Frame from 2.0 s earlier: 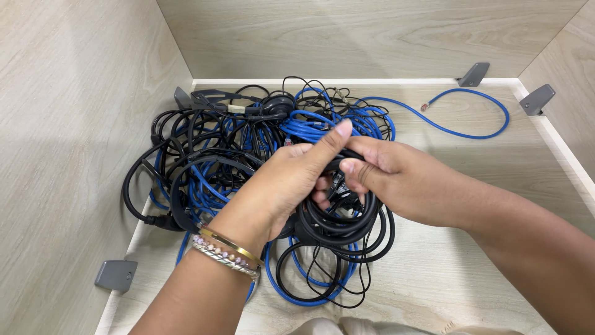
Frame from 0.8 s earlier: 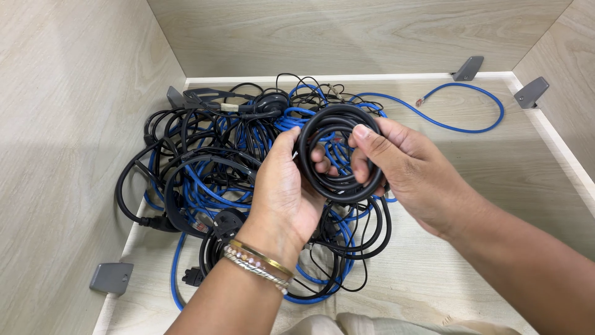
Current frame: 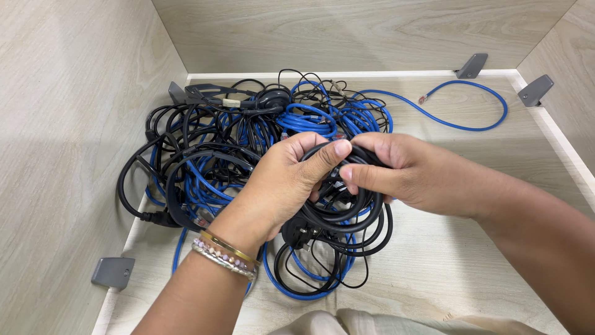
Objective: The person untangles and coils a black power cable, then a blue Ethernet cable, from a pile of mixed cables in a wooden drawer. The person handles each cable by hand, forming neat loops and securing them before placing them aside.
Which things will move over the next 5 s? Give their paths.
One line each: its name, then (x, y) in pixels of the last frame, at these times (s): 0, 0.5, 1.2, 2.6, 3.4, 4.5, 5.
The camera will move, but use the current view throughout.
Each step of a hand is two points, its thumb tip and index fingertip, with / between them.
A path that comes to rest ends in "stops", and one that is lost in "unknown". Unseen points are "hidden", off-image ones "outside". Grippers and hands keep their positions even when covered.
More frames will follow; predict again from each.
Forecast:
thick black power cable: (342, 188) (335, 136) (346, 172) (343, 189) (332, 169) (350, 191) (321, 143)
left hand: (349, 144)/(341, 166) (280, 89)/(292, 134) (311, 120)/(322, 150) (351, 138)/(341, 165) (297, 122)/(296, 150) (350, 152)/(348, 163) (280, 101)/(290, 127)
right hand: (348, 174)/(348, 182) (345, 160)/(339, 151) (352, 150)/(348, 161) (342, 162)/(340, 136) (336, 175)/(329, 158) (344, 152)/(344, 157) (375, 121)/(348, 134)

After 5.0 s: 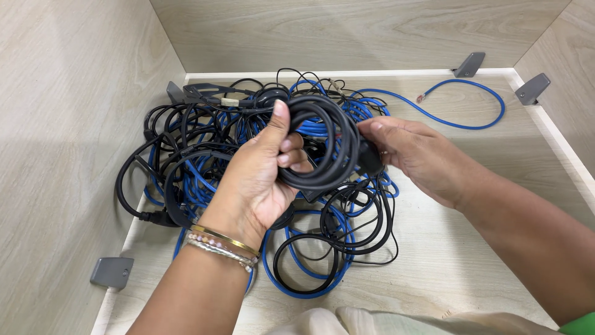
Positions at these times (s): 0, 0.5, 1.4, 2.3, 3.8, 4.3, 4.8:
thick black power cable: (318, 143) (307, 135) (311, 125) (312, 126) (344, 153) (409, 157) (465, 180)
left hand: (277, 101)/(287, 127) (262, 93)/(277, 117) (261, 81)/(273, 109) (292, 100)/(283, 118) (320, 131)/(323, 126) (356, 147)/(352, 144) (370, 157)/(363, 151)
right hand: (372, 121)/(346, 134) (352, 153)/(344, 111) (350, 152)/(368, 82) (351, 124)/(330, 124) (364, 149)/(348, 139) (432, 158)/(415, 150) (482, 181)/(469, 182)

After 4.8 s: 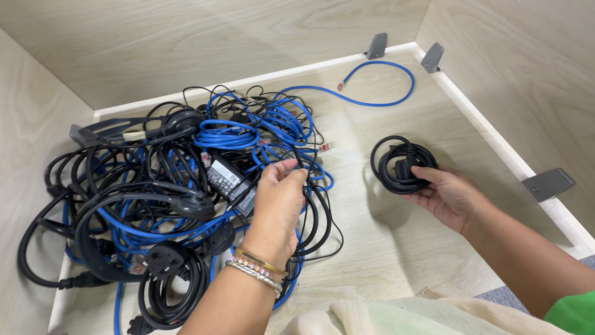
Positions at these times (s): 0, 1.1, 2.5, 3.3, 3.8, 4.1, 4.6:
thick black power cable: (404, 167) (487, 136) (403, 190) stops
blue Ethernet cable: (226, 135) (226, 135) (184, 155) (143, 170) (211, 155) (203, 154) (144, 161)
left hand: (304, 169)/(298, 162) (302, 164)/(298, 156) (145, 161)/(161, 169) (91, 161)/(87, 167) (170, 153)/(165, 165) (180, 153)/(167, 169) (102, 157)/(99, 158)
right hand: (415, 166)/(406, 168) (497, 132)/(506, 141) (264, 125)/(253, 128) (362, 76)/(372, 112) (248, 149)/(246, 156) (251, 181)/(239, 168) (292, 171)/(265, 173)

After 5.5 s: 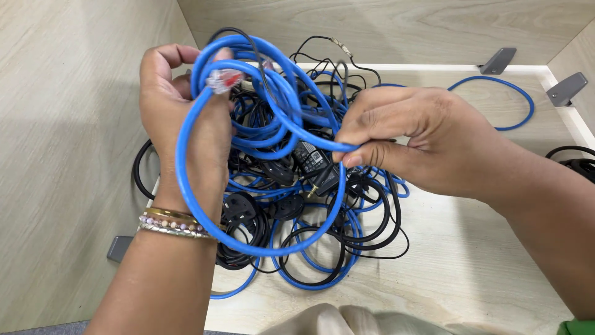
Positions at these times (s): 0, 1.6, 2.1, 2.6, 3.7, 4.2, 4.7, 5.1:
blue Ethernet cable: (256, 116) (264, 180) (248, 156) (271, 164) (252, 186) (212, 194) (200, 143) (242, 123)
thin black wire: (333, 61) (389, 87) (429, 101) (415, 209) (415, 209) (379, 81) (399, 163) (399, 163)
left hand: (225, 70)/(202, 74) (228, 102)/(218, 101) (150, 87)/(151, 93) (243, 60)/(235, 66) (232, 48)/(250, 70) (171, 66)/(188, 74) outside (37, 63)/(59, 60)
right hand: (352, 166)/(341, 156) outside/(501, 5) (581, 4)/(571, 1) (338, 122)/(313, 113) (292, 214)/(302, 203) outside (358, 66)/(357, 42) (322, 91)/(318, 91)

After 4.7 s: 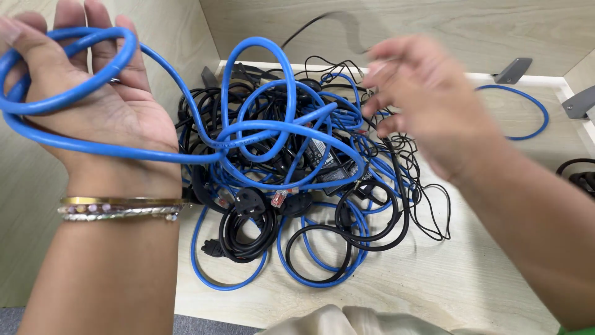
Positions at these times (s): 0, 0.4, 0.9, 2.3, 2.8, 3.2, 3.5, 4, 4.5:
blue Ethernet cable: (218, 135) (262, 118) (337, 86) (363, 126) (348, 133) (326, 126) (313, 113) (310, 106) (312, 131)
left hand: outside/(42, 24) (74, 51)/(94, 50) (204, 87)/(195, 88) (347, 165)/(333, 155) (323, 126)/(326, 133) (248, 92)/(258, 103) (193, 71)/(205, 79) (183, 48)/(192, 57) (288, 68)/(287, 37)
right hand: (379, 67)/(379, 43) (342, 89)/(337, 90) outside/(492, 3) (440, 75)/(419, 73) (352, 144)/(354, 120) (410, 107)/(411, 78) (426, 98)/(424, 73) (453, 99)/(454, 67) (367, 123)/(352, 86)

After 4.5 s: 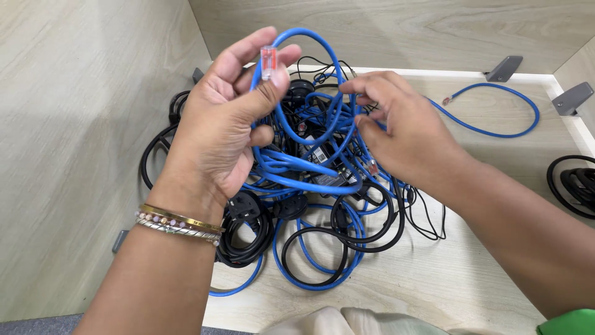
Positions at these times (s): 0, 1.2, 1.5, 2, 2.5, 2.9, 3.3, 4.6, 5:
blue Ethernet cable: (302, 130) (302, 127) (321, 123) (351, 91) (350, 91) (248, 78) (235, 76) (272, 91) (244, 60)
left hand: (276, 67)/(274, 38) (231, 17)/outside (232, 29)/outside (321, 94)/(315, 69) (315, 78)/(318, 90) (180, 83)/(196, 89) (156, 91)/(169, 90) (239, 85)/(237, 89) (164, 45)/(167, 44)
right hand: (357, 122)/(341, 85) (376, 69)/(377, 59) (341, 100)/(329, 82) (378, 57)/(393, 46) (352, 105)/(335, 85) (431, 101)/(395, 93) (544, 15)/(521, 33) (507, 36)/(518, 28) (485, 99)/(480, 88)

